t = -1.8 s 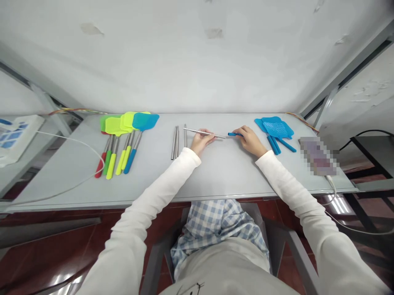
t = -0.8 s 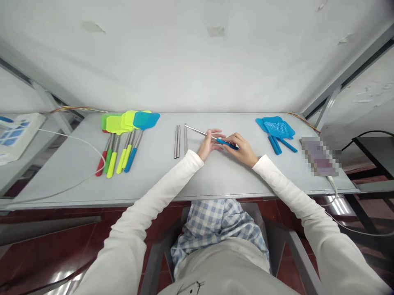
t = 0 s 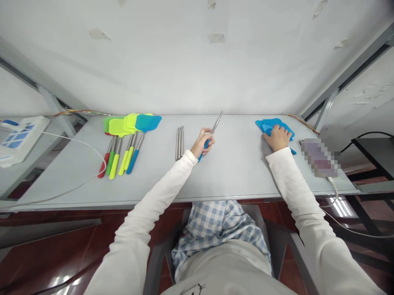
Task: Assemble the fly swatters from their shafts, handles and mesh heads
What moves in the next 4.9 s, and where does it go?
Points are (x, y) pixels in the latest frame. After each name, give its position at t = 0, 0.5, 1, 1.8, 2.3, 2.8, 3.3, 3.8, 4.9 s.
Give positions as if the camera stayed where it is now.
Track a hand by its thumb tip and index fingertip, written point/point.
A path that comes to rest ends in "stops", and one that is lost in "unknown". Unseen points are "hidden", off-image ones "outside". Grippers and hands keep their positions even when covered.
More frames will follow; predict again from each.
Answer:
metal telescopic shaft: (216, 125) (218, 132) (220, 130) (218, 134) (217, 135) (216, 137) (214, 140) (206, 140) (150, 142)
blue swatter handle: (204, 148) hidden hidden (198, 141) hidden hidden hidden (177, 149) (142, 163)
blue mesh swatter head: (276, 126) (260, 115) (250, 114) (250, 121) (250, 124) (247, 126) (244, 135) (236, 130) (159, 124)
left hand: (214, 132)/(213, 134) (210, 137)/(211, 134) (210, 137)/(212, 133) (208, 139)/(211, 136) (208, 140)/(210, 138) (208, 140)/(210, 137) (207, 142)/(208, 139) (199, 143)/(200, 138) (187, 144)/(186, 139)
right hand: (266, 136)/(274, 130) (270, 115)/(267, 115) (249, 125)/(252, 125) (245, 134)/(244, 128) (243, 137)/(241, 129) (241, 139)/(239, 131) (245, 135)/(243, 133) (243, 137)/(241, 128) (266, 137)/(267, 134)

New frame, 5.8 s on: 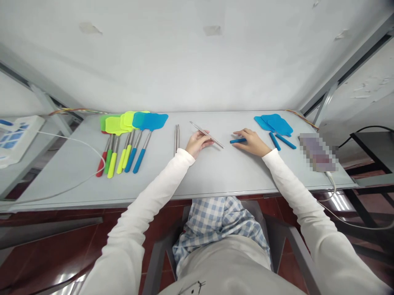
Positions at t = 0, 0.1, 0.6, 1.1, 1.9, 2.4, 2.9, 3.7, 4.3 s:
metal telescopic shaft: (207, 135) (204, 134) (203, 131) (204, 135) (213, 120) (217, 132) (210, 127) (211, 130) (210, 135)
blue swatter handle: (239, 141) (238, 139) (235, 137) (230, 141) (202, 151) (182, 142) (178, 136) stops
blue mesh swatter head: (279, 125) (279, 125) (279, 125) (279, 125) (275, 122) (240, 111) (239, 114) (242, 131) (241, 133)
left hand: (210, 136)/(209, 133) (208, 135)/(205, 132) (206, 133)/(203, 130) (219, 140)/(216, 137) (210, 131)/(215, 128) (210, 136)/(211, 133) (203, 131)/(205, 127) (200, 132)/(204, 127) (201, 137)/(205, 134)
right hand: (236, 144)/(234, 135) (237, 144)/(236, 137) (234, 140)/(233, 138) (229, 145)/(228, 143) (273, 125)/(276, 125) (249, 118)/(249, 119) (244, 124)/(247, 124) (237, 138)/(236, 128) (239, 136)/(237, 135)

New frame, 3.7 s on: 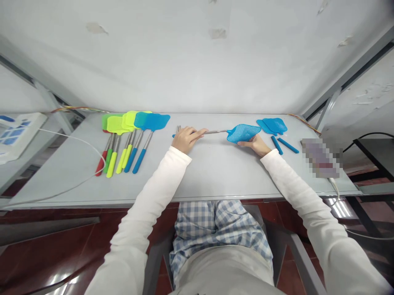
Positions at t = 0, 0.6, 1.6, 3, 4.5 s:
metal telescopic shaft: (212, 132) (212, 137) (159, 128) (154, 140) (154, 140)
blue swatter handle: (179, 136) (177, 138) hidden (146, 160) (146, 160)
blue mesh swatter head: (244, 134) (244, 136) (173, 103) (164, 121) (164, 121)
metal telescopic shaft: (180, 129) (180, 129) (180, 129) (216, 139) (208, 139)
blue swatter handle: (277, 145) (277, 145) hidden (250, 138) (233, 143)
left hand: (202, 134)/(206, 129) (202, 139)/(206, 135) (158, 141)/(156, 126) (218, 138)/(218, 138) (222, 141)/(215, 140)
right hand: (239, 141)/(238, 131) (241, 138)/(238, 138) (263, 132)/(271, 126) (246, 140)/(247, 138) (231, 145)/(228, 141)

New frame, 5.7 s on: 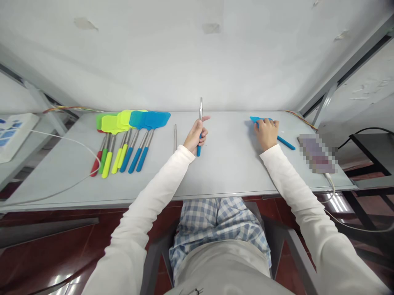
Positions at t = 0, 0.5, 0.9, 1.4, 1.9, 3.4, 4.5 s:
metal telescopic shaft: (201, 111) (218, 132) (216, 129) (216, 129) (215, 134) (159, 135) (158, 138)
blue swatter handle: (199, 143) (186, 144) (184, 143) (184, 143) (179, 140) hidden (151, 159)
blue mesh swatter head: (262, 120) (240, 117) (242, 114) (242, 115) hidden (169, 118) (167, 119)
metal telescopic shaft: (175, 139) (175, 139) (175, 139) (175, 139) (175, 139) (175, 139) (206, 136)
blue swatter handle: (286, 143) (286, 143) (286, 143) (286, 143) (286, 143) (286, 143) (269, 139)
left hand: (202, 119)/(210, 118) (213, 136)/(215, 131) (211, 134)/(211, 130) (211, 134)/(212, 129) (208, 136)/(210, 132) (160, 149)/(155, 133) (208, 138)/(208, 134)
right hand: (257, 124)/(257, 124) (247, 120)/(250, 124) (245, 124)/(250, 126) (243, 126)/(249, 127) unknown

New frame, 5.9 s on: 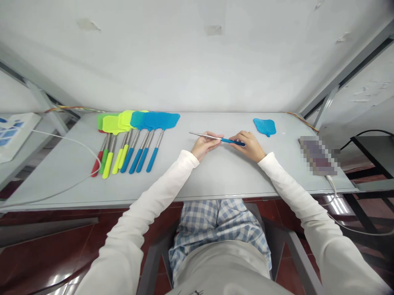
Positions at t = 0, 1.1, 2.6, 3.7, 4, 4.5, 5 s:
metal telescopic shaft: (205, 136) (212, 116) (218, 133) (210, 140) (171, 134) (171, 138) (171, 138)
blue swatter handle: (233, 142) (200, 132) (183, 143) (176, 146) (171, 152) (165, 159) (165, 159)
blue mesh swatter head: (265, 126) (253, 124) (249, 121) (240, 132) (182, 116) (179, 120) (179, 120)
left hand: (220, 141)/(215, 138) (207, 128)/(211, 121) (208, 137)/(211, 133) (205, 142)/(207, 138) (171, 149)/(172, 134) (181, 146)/(175, 135) (210, 136)/(210, 127)
right hand: (231, 144)/(230, 141) (252, 128)/(254, 126) (243, 133)/(241, 125) (244, 134)/(237, 131) (247, 131)/(244, 125) (245, 137)/(239, 133) (245, 137)/(239, 133)

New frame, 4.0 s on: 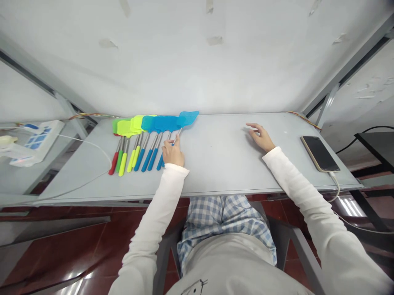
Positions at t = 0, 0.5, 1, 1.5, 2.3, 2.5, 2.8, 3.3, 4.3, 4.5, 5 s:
metal telescopic shaft: (178, 135) (178, 138) (178, 138) (178, 138) (185, 134) (204, 135) (218, 135) (220, 134) (221, 130) (222, 135) (222, 136)
blue swatter handle: (178, 152) (172, 158) (172, 158) (172, 158) (177, 150) (179, 147) (191, 138) (191, 134) (184, 134) (191, 133) (188, 139)
blue mesh swatter head: (188, 119) (185, 123) (185, 123) (185, 123) (191, 123) (224, 124) (249, 129) (253, 128) (264, 127) (264, 139) (263, 133)
left hand: (178, 150)/(178, 136) (187, 146)/(181, 136) (214, 136)/(213, 129) (213, 137)/(214, 130) (185, 139)/(183, 137) (202, 138)/(203, 136) (220, 138)/(221, 133) (222, 137)/(224, 134) (215, 133)/(215, 131) (222, 138)/(222, 132) (221, 137)/(217, 139)
right hand: (249, 131)/(246, 125) (248, 136)/(242, 133) (248, 137)/(242, 133) (248, 137)/(242, 133) (249, 137)/(243, 133) (244, 136)/(240, 128) (233, 140)/(226, 134) (233, 137)/(229, 135) (238, 133)/(233, 130) (233, 136)/(230, 133) (234, 135)/(234, 136)

